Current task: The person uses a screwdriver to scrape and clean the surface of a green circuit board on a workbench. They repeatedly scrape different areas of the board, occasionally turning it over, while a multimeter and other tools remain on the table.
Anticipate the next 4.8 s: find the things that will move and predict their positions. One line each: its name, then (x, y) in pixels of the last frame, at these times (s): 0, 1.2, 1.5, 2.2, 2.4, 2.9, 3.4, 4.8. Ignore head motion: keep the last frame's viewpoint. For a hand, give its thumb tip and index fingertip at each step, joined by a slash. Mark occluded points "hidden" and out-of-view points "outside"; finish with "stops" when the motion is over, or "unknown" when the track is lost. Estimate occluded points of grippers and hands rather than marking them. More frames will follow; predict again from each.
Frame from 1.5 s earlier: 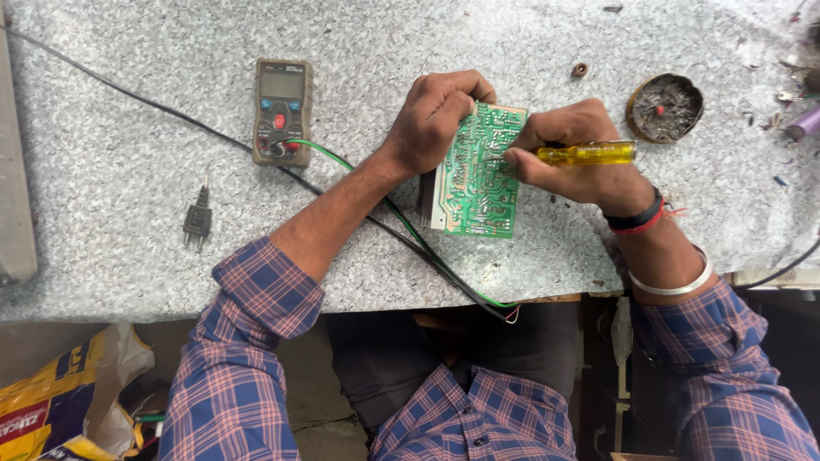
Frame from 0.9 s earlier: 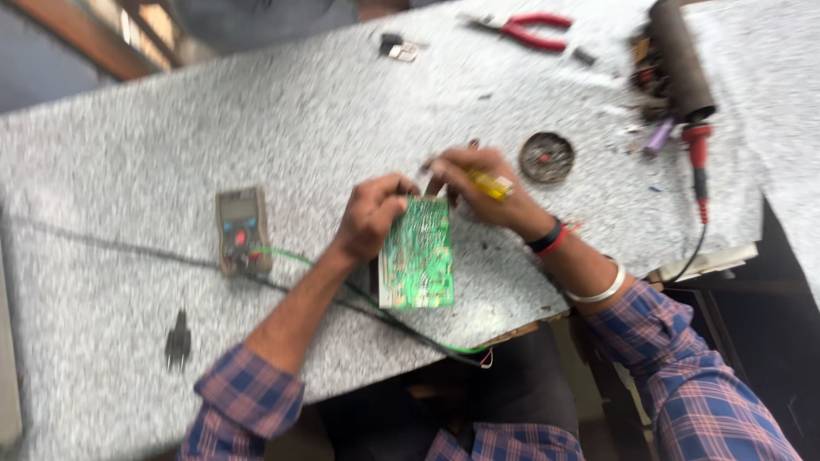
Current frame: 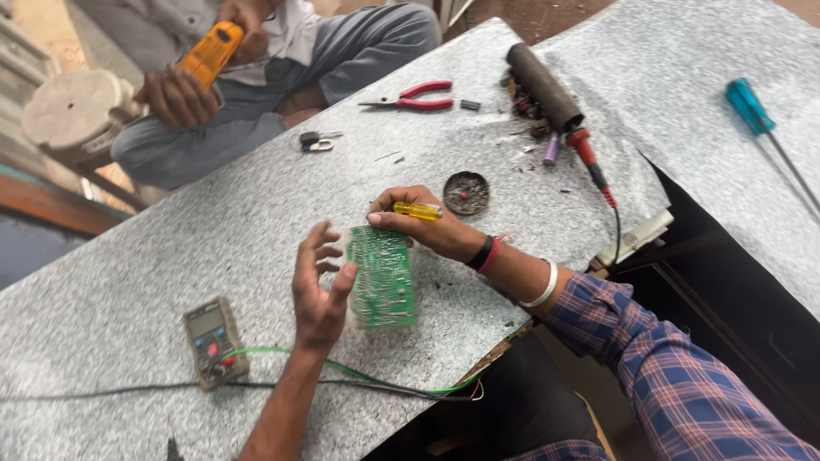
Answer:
green circuit board: (383, 277) (410, 300) (412, 299) (412, 294) (413, 294) (397, 272) (382, 266) (388, 319)
yellow-handled screwdriver: (410, 209) (400, 237) (403, 239) (415, 233) (416, 232) (420, 207) (419, 210) (429, 232)
left hand: (353, 268)/(326, 225) (401, 337)/(392, 261) (406, 338)/(396, 263) (408, 335)/(394, 253) (409, 332)/(395, 253) (386, 311)/(350, 228) (334, 256)/(326, 234) (363, 264)/(361, 274)
right hand: (374, 221)/(372, 223) (369, 261)/(371, 260) (371, 260)/(374, 261) (372, 240)/(377, 251) (372, 238)/(379, 250) (379, 206)/(381, 224) (375, 210)/(379, 228) (401, 256)/(400, 257)

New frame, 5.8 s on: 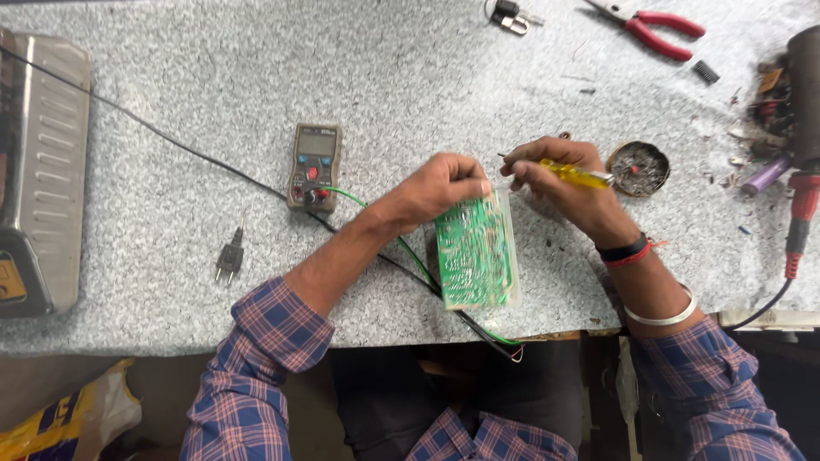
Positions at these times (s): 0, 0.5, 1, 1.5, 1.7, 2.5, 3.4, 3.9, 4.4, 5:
green circuit board: (477, 250) (473, 243) (492, 223) (496, 226) (495, 226) (489, 221) (490, 221) (491, 219) (493, 226) (496, 229)
yellow-handled screwdriver: (564, 173) (545, 187) (573, 167) (571, 168) (574, 166) (569, 174) (581, 177) (544, 201) (567, 201) (560, 201)
left hand: (489, 191)/(486, 200) (490, 177)/(494, 179) (497, 176)/(506, 155) (493, 174)/(505, 172) (489, 172)/(497, 173) (461, 145)/(483, 186) (469, 148)/(480, 182) (471, 150)/(481, 183) (481, 162)/(481, 192) (479, 164)/(489, 201)
right hand: (516, 169)/(507, 164) (503, 199)/(505, 191) (526, 179)/(532, 168) (528, 174)/(528, 168) (536, 160)/(527, 160) (545, 170)/(522, 171) (539, 177)/(525, 173) (506, 208)/(502, 199) (521, 208)/(518, 210) (518, 209)/(516, 210)

